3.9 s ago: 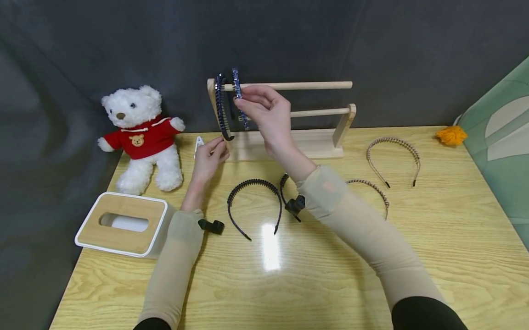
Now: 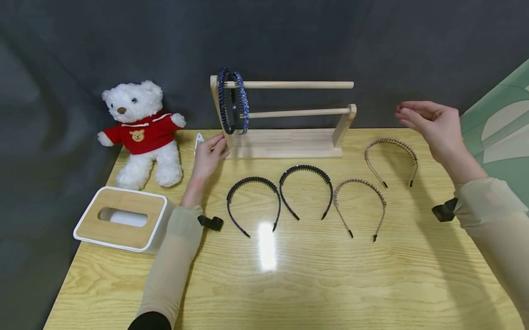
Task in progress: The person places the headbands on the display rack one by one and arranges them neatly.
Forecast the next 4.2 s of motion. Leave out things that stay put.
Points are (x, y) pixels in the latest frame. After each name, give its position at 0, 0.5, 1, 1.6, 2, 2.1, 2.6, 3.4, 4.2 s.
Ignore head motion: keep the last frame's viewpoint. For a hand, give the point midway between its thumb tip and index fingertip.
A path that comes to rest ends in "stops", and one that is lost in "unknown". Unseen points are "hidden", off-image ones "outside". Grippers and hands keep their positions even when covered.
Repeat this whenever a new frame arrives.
pink beaded headband: (392, 159) (392, 159) (392, 159) (391, 157) (391, 158) (391, 158) (393, 158) (400, 160) (403, 158)
right hand: (409, 108) (399, 121) (397, 133) (398, 142) (399, 143) (399, 143) (404, 141) (415, 142) (425, 135)

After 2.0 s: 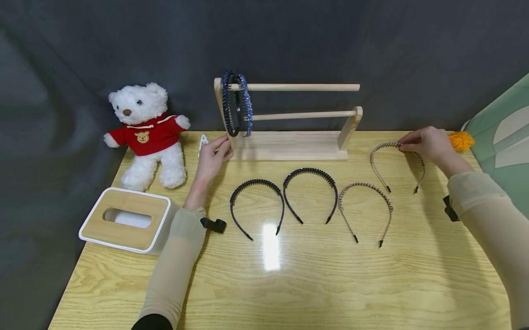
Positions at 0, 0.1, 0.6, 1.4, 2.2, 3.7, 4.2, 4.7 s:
pink beaded headband: (398, 162) (398, 162) (400, 162) (408, 164) (411, 162) (402, 124) (399, 116) (394, 106)
right hand: (406, 145) (407, 146) (412, 144) (423, 145) (434, 138) (427, 112) (426, 104) (421, 96)

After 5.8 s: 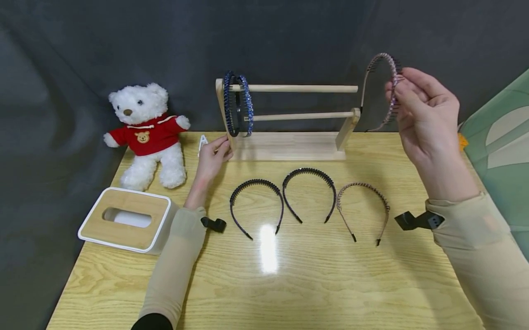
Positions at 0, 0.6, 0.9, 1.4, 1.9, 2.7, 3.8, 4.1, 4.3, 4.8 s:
pink beaded headband: (383, 90) (377, 85) (367, 86) (349, 89) (332, 94) (299, 99) (268, 101) (265, 101) (262, 102) (259, 105)
right hand: (405, 78) (396, 73) (387, 74) (365, 78) (345, 84) (311, 89) (277, 91) (273, 91) (270, 92) (267, 94)

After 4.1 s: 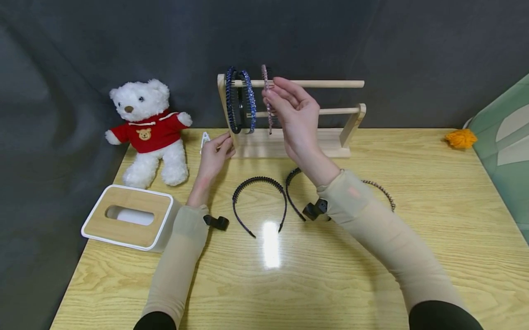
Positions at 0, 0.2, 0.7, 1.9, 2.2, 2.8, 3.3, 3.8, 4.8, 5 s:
right hand: (276, 86) (273, 87) (270, 90) (291, 92) (313, 93) (348, 101) (372, 113) (391, 130) (384, 170) (381, 176)

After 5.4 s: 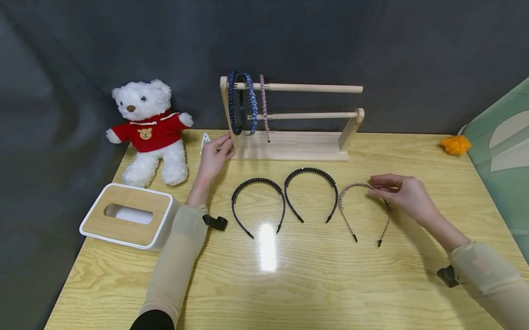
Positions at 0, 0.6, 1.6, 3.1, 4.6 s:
pinkish-brown beaded headband: (365, 209) (364, 210) (368, 210) (381, 197) (397, 160)
right hand: (376, 186) (376, 189) (379, 186) (399, 172) (427, 135)

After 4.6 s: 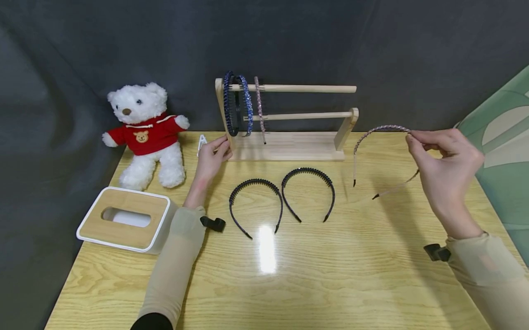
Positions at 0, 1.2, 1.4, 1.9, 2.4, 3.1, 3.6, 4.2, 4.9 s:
pinkish-brown beaded headband: (385, 157) (382, 120) (382, 114) (375, 103) (370, 94) (352, 91) (335, 87) (320, 85) (305, 83)
right hand: (420, 133) (420, 94) (419, 87) (410, 74) (401, 65) (376, 61) (356, 59) (337, 58) (319, 56)

